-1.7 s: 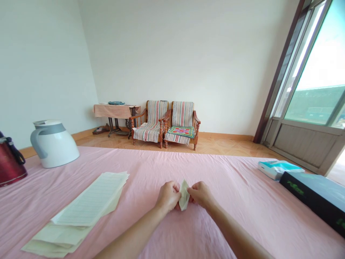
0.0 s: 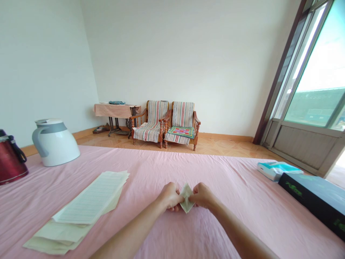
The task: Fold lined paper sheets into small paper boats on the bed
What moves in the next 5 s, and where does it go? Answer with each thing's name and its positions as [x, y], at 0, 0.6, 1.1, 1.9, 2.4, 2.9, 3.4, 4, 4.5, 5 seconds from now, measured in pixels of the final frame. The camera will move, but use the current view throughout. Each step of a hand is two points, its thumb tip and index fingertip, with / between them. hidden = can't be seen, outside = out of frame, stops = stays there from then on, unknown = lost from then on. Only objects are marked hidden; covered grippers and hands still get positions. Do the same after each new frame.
small folded paper boat: [187, 199] [185, 206] [184, 206] [182, 203] [185, 197] [209, 167] [209, 169] [210, 172] stops
left hand: [186, 200]/[183, 201] [182, 209]/[178, 210] [176, 207]/[184, 208] [170, 208]/[181, 206] [165, 208]/[174, 209] [165, 209]/[173, 213] [165, 210]/[173, 214] [166, 212]/[174, 212] [96, 219]/[104, 209] [86, 221]/[89, 224]
right hand: [189, 197]/[191, 195] [192, 206]/[193, 205] [200, 212]/[189, 211] [196, 219]/[188, 211] [193, 209]/[190, 216] [208, 172]/[210, 169] [212, 173]/[212, 171] [184, 211]/[186, 222] [181, 226]/[181, 236] [179, 228]/[181, 238]

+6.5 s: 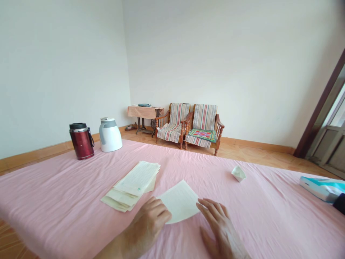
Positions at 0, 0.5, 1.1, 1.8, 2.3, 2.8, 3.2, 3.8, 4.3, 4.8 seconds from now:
lined paper sheet: [178, 201] [187, 207] [188, 213] [191, 209] [186, 212] [188, 210] [191, 211] [192, 208] stops
left hand: [169, 216]/[169, 227] [170, 218]/[179, 215] [170, 220]/[175, 226] [180, 219]/[187, 223] [170, 209]/[176, 207] [164, 214]/[173, 221] [165, 210]/[175, 213] [170, 207]/[173, 210] [169, 206]/[170, 209] [168, 207]/[169, 210]
right hand: [206, 225]/[196, 206] [203, 224]/[194, 218] [201, 235]/[196, 236] [204, 226]/[196, 232] [214, 220]/[200, 213] [212, 225]/[203, 224] [212, 232]/[208, 232] [211, 223]/[209, 232] [214, 220]/[217, 233] [214, 218]/[216, 228]

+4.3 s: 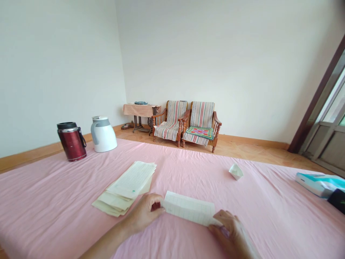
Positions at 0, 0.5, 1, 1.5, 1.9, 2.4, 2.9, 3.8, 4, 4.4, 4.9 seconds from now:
left hand: [164, 209]/[166, 213] [163, 211]/[165, 214] [164, 210]/[165, 213] [166, 201]/[165, 205] [163, 202]/[166, 194] [164, 202]/[166, 198] [165, 202]/[168, 201] [188, 241]/[189, 207] [183, 244]/[186, 207] [183, 250]/[185, 208] unknown
right hand: [211, 223]/[214, 236] [211, 221]/[214, 231] [211, 220]/[217, 234] [214, 210]/[215, 200] [214, 211]/[214, 198] [214, 210]/[213, 200] [214, 211]/[213, 203] [183, 241]/[183, 214] [182, 244]/[183, 214] [182, 249]/[182, 215] [183, 248]/[184, 213]

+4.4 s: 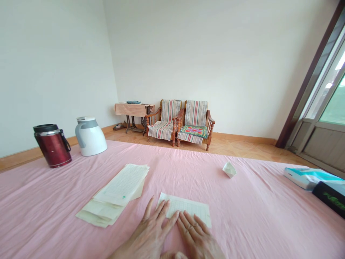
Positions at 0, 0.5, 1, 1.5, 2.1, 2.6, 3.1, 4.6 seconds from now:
lined paper sheet: [183, 209] [183, 210] [183, 209] [183, 210] [187, 211] [191, 207] [196, 228] [199, 212]
right hand: [175, 257]/[175, 220] [177, 255]/[177, 218] [191, 250]/[187, 222] [213, 245]/[210, 230] [207, 218]/[198, 202] [203, 234]/[198, 220] [225, 247]/[209, 243] [216, 225]/[216, 239]

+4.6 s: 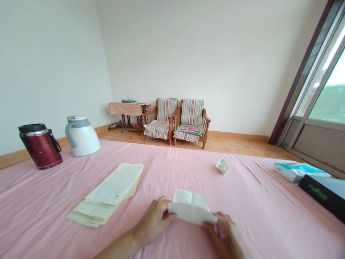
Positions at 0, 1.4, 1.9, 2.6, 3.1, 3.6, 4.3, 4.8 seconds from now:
lined paper sheet: [191, 209] [182, 209] [185, 219] [188, 208] [186, 206] stops
left hand: [179, 214]/[176, 222] [168, 221]/[172, 228] [172, 225]/[173, 231] [170, 213]/[169, 219] [169, 208]/[172, 193] [168, 206]/[174, 195] [168, 206]/[174, 205] [169, 206]/[174, 207]
right hand: [207, 220]/[207, 233] [198, 218]/[197, 225] unknown

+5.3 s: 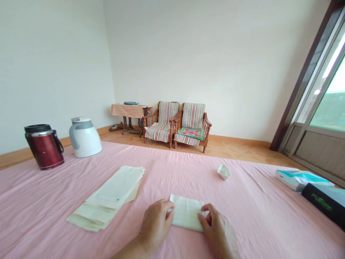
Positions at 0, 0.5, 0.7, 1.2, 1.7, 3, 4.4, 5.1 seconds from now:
left hand: [170, 212]/[175, 214] [171, 213]/[178, 215] [177, 213]/[182, 220] [192, 246]/[193, 218] [192, 245]/[191, 221] outside/[187, 224] [156, 230]/[167, 213] [175, 213]/[182, 214]
right hand: [202, 214]/[201, 214] [202, 214]/[201, 215] [202, 214]/[201, 214] [202, 214]/[201, 214] [202, 220]/[198, 212] [186, 252]/[187, 228] [210, 234]/[207, 228] [201, 223]/[196, 216]

